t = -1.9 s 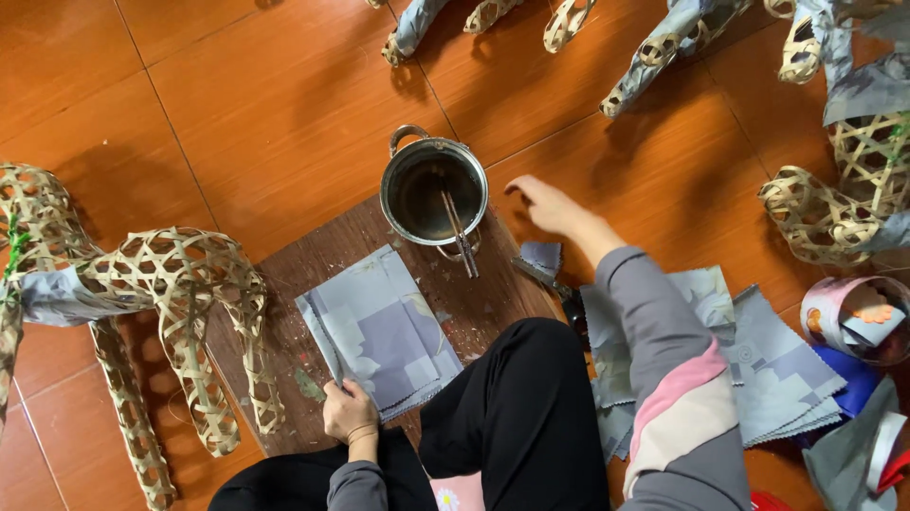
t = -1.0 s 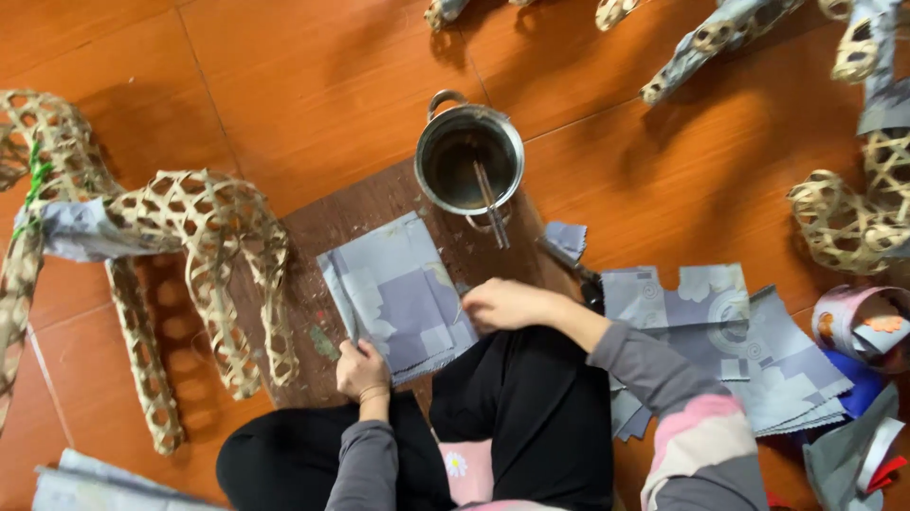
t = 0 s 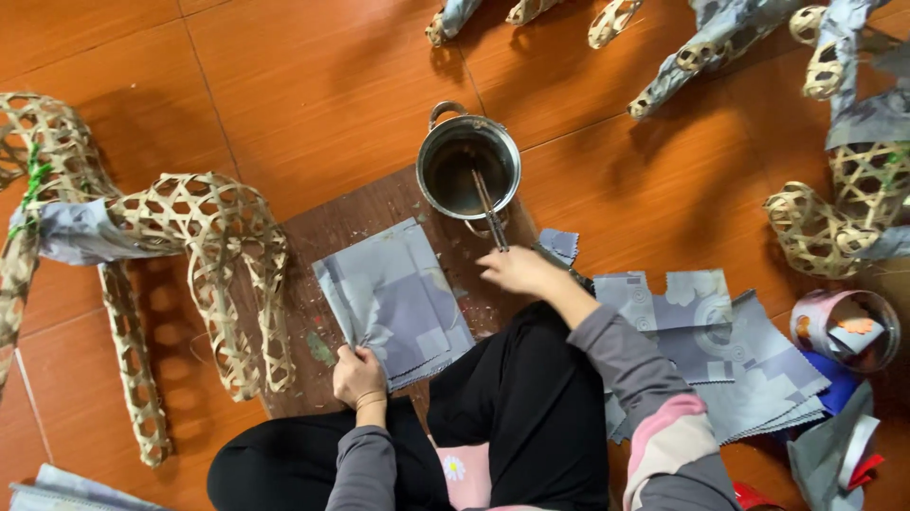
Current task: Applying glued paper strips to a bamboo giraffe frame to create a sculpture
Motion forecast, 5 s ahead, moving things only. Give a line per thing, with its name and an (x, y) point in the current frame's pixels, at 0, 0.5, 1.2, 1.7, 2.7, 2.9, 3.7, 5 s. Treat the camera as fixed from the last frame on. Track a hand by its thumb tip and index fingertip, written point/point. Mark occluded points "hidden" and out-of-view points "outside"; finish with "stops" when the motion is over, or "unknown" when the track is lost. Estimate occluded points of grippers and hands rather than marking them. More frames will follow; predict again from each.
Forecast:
pair of chopsticks: (489, 210) (489, 210) (489, 210) (489, 210) (435, 227) (436, 236) (414, 238) (459, 365)
grey patterned paper sheet: (392, 301) (389, 302) (391, 298) (394, 302) (397, 287) (402, 286) (402, 281) (406, 273)
left hand: (358, 349)/(353, 355) (354, 346)/(349, 353) (362, 343)/(352, 346) (360, 351)/(347, 348) (357, 330)/(367, 325) (365, 331)/(376, 327) (373, 325)/(379, 320) (387, 323)/(388, 318)
right hand: (481, 271)/(480, 258) (544, 195)/(511, 178) (456, 317)/(432, 310) (410, 348)/(393, 329) (456, 266)/(453, 250) (458, 275)/(443, 265) (443, 290)/(429, 279) (471, 408)/(483, 390)

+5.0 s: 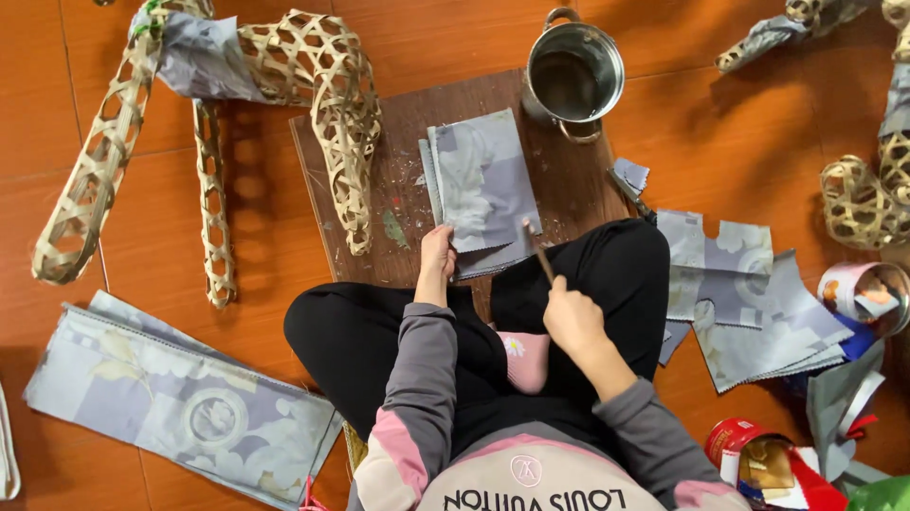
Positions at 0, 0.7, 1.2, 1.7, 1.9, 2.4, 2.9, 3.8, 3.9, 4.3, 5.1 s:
woven bamboo giraffe frame: (247, 62) (247, 62) (247, 62) (247, 62) (247, 62) (247, 62) (247, 62) (229, 69) (240, 99) (293, 136) (275, 130)
pair of chopsticks: (540, 255) (495, 170) (466, 173) (510, 192) (454, 174) (577, 102) (592, 118) stops
grey patterned paper sheet: (482, 180) (482, 187) (483, 185) (478, 182) (480, 184) (480, 181) (499, 173) (565, 355) (559, 366) (464, 297) (417, 198)
left hand: (454, 225)/(455, 222) (451, 227)/(453, 228) (451, 225)/(452, 225) (448, 225)/(448, 227) (446, 227)/(448, 228) (463, 232)/(456, 224) (466, 207)/(467, 207) (358, 188)/(350, 178) (388, 211)/(377, 203) (349, 208)/(388, 207) (360, 175)/(360, 177)
right hand: (545, 296)/(555, 285) (511, 220)/(512, 190) (489, 225)/(486, 191) (525, 241)/(523, 218) (479, 206)/(478, 194) (590, 146)/(592, 155) (499, 223)/(494, 217) (579, 337)/(575, 335) (572, 336)/(568, 327) (430, 224)/(433, 225) (381, 99)/(379, 75)

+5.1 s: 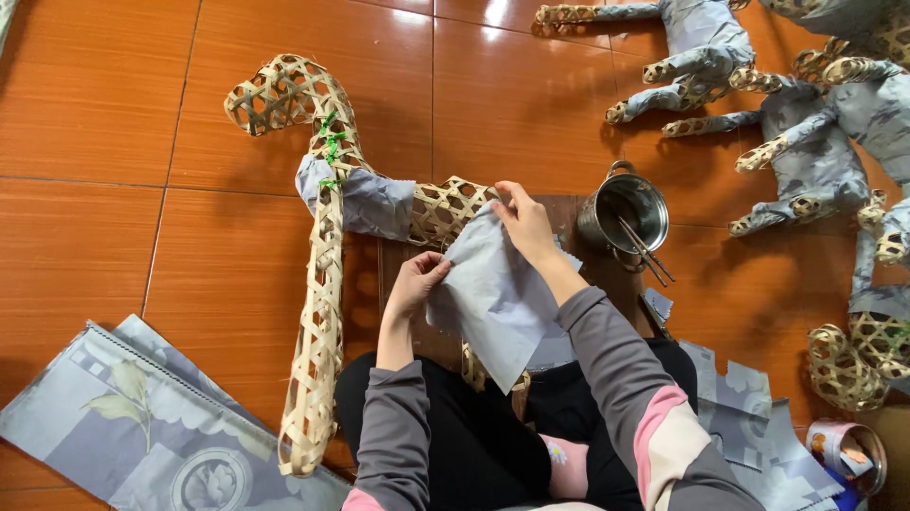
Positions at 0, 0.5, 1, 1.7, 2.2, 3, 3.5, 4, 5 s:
woven bamboo giraffe frame: (412, 212) (412, 212) (409, 217) (416, 214) (417, 209) (412, 211) (414, 211) (410, 212) (356, 156)
grey patterned paper sheet: (500, 294) (502, 298) (474, 300) (486, 273) (494, 271) (492, 277) (493, 275) (493, 275) (437, 214)
left hand: (451, 261)/(448, 262) (454, 261)/(455, 262) (452, 262)/(450, 264) (506, 272)/(469, 253) (510, 271)/(473, 248) (504, 273)/(482, 263) (477, 265)/(486, 269) (469, 268)/(471, 267) (442, 218)/(416, 197)
right hand: (492, 204)/(495, 185) (479, 239)/(498, 209) (459, 270)/(513, 230) (498, 256)/(487, 270) (509, 275)/(487, 290) (523, 282)/(523, 284) (505, 287)/(498, 280) (504, 286)/(500, 280) (510, 336)/(519, 303)

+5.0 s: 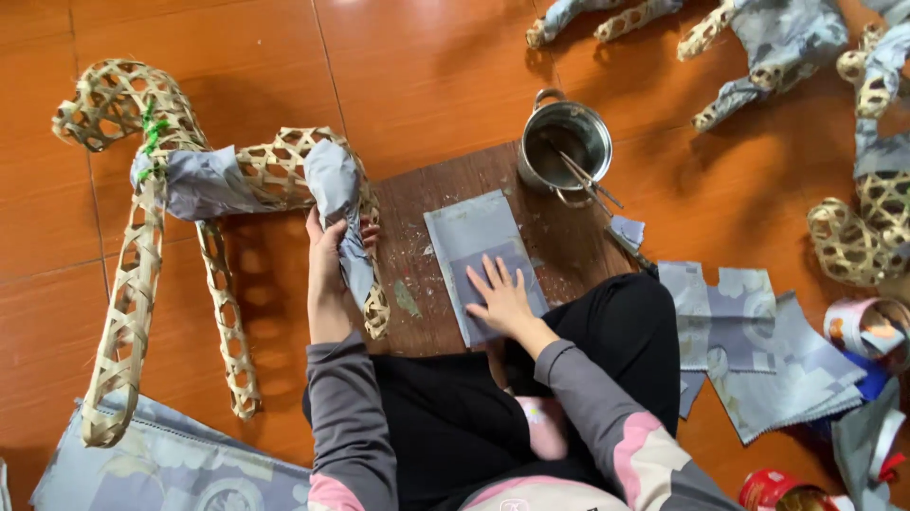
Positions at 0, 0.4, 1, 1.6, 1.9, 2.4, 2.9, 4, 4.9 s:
pair of chopsticks: (589, 183) (589, 183) (589, 183) (557, 179) (548, 185) (556, 179) (522, 244) (541, 302) (526, 226)
grey patterned paper sheet: (483, 265) (483, 260) (486, 253) (481, 250) (476, 248) (495, 246) (486, 241) (488, 242) (491, 250)
left hand: (345, 216)/(317, 200) (381, 272)/(378, 264) (472, 280)/(465, 281) (445, 272)/(448, 272) (434, 273)/(440, 273) (452, 270)/(461, 267) (446, 260)/(449, 257) (461, 277)/(461, 275) (459, 280)/(458, 280)
right hand: (466, 304)/(467, 268) (472, 286)/(466, 267) (500, 262)/(497, 238) (578, 208)/(576, 191) (567, 229)/(555, 217) (568, 230)/(557, 220) (550, 288)/(543, 268) (550, 351)/(559, 332) (542, 264)/(547, 244)

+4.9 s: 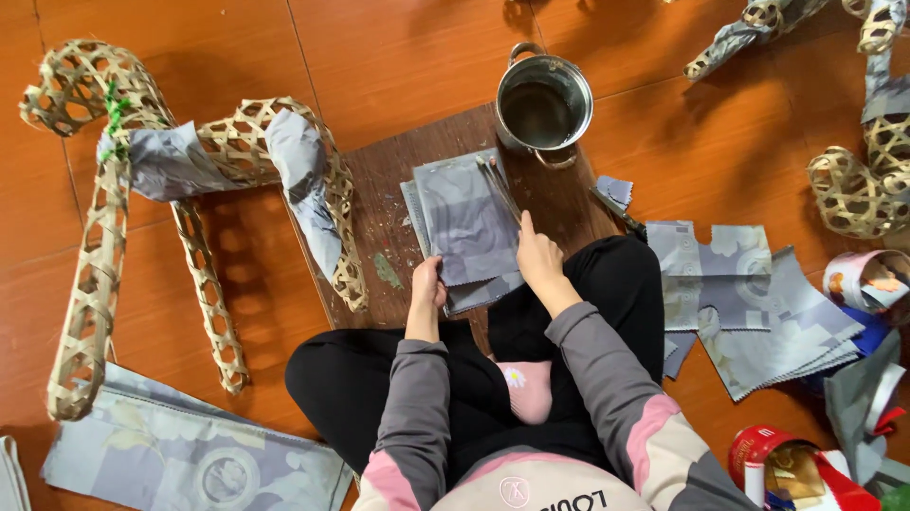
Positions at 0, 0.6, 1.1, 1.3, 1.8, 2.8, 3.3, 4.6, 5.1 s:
woven bamboo giraffe frame: (206, 156) (206, 156) (206, 156) (206, 156) (206, 156) (206, 156) hidden (298, 147) (298, 147)
pair of chopsticks: (502, 193) (472, 284) (555, 159) (548, 124) (594, 126) stops
grey patterned paper sheet: (471, 220) (472, 224) (471, 220) (474, 219) (473, 218) (499, 266) (557, 366) (406, 311) (336, 248)
left hand: (441, 252)/(441, 252) (440, 248)/(443, 249) (443, 246)/(446, 253) (445, 243)/(451, 254) (445, 243)/(451, 255) (355, 321)/(355, 275) unknown
right hand: (518, 231)/(524, 210) (497, 340)/(497, 304) (566, 214)/(574, 196) (564, 159)/(579, 150) (545, 170)/(553, 162) (532, 261)/(521, 257) (596, 363)/(581, 359) (302, 256)/(312, 259) (235, 203)/(199, 191)

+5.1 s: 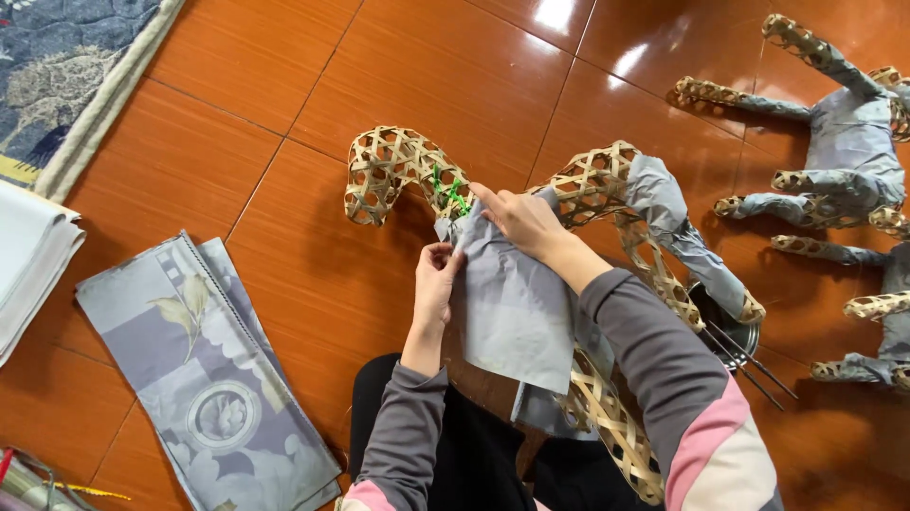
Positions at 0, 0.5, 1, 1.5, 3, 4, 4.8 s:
woven bamboo giraffe frame: (540, 207) (546, 211) (551, 213) (529, 219) (534, 224) (532, 224) (651, 123)
grey patterned paper sheet: (515, 298) (532, 299) (525, 308) (468, 283) (483, 284) (480, 274) (693, 205)
left hand: (461, 249)/(450, 247) (488, 240)/(490, 215) (483, 238)/(474, 208) (434, 246)/(438, 246) (478, 237)/(435, 214) (451, 254)/(486, 260) (454, 325)/(483, 333)
right hand: (485, 212)/(470, 184) (483, 243)/(483, 218) (489, 280)/(499, 254) (456, 249)/(470, 233) (505, 264)/(487, 258) (506, 386)/(527, 327) (781, 427)/(683, 344)

